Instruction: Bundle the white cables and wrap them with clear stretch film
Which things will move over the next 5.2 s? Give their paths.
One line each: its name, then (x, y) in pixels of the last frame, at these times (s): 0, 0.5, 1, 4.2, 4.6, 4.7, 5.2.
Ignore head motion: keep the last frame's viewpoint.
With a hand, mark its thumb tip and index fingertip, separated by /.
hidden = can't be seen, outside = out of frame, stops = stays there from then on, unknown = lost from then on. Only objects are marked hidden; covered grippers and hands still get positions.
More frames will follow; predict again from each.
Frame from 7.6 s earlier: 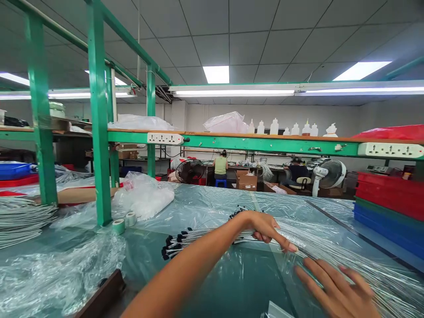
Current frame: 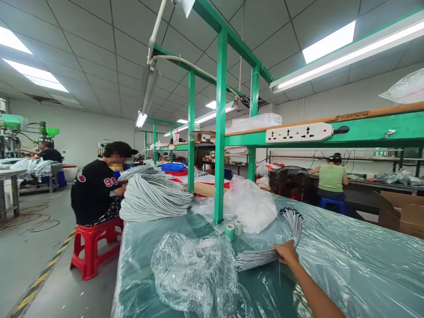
thin bundle of white cables with black connectors: (278, 254) (277, 234) stops
right hand: (275, 241)/(278, 242) (269, 238)/(270, 239) (388, 236)/(382, 236) unknown

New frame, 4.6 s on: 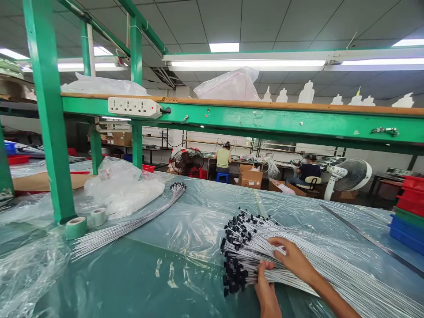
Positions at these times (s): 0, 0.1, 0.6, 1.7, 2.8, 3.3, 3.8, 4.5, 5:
thick bundle of white cables with black connectors: (298, 282) (296, 281) (293, 280) (287, 289) (313, 292) hidden hidden outside outside
left hand: (262, 261)/(274, 266) (263, 260)/(272, 267) (266, 260)/(260, 257) (254, 254)/(260, 270) (278, 243)/(287, 268) unknown
right hand: (277, 255)/(268, 245) (280, 255)/(276, 243) (289, 252)/(285, 250) (257, 237)/(256, 226) (290, 266)/(285, 240) (292, 260)/(285, 243) (269, 261)/(267, 218) unknown

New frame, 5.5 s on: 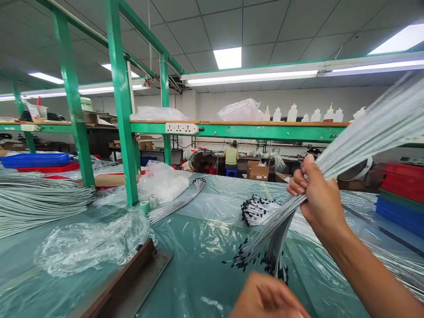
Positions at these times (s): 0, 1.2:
left hand: (287, 287)/(300, 300) (272, 220)/(272, 207)
right hand: (306, 154)/(306, 174) (296, 155)/(303, 169)

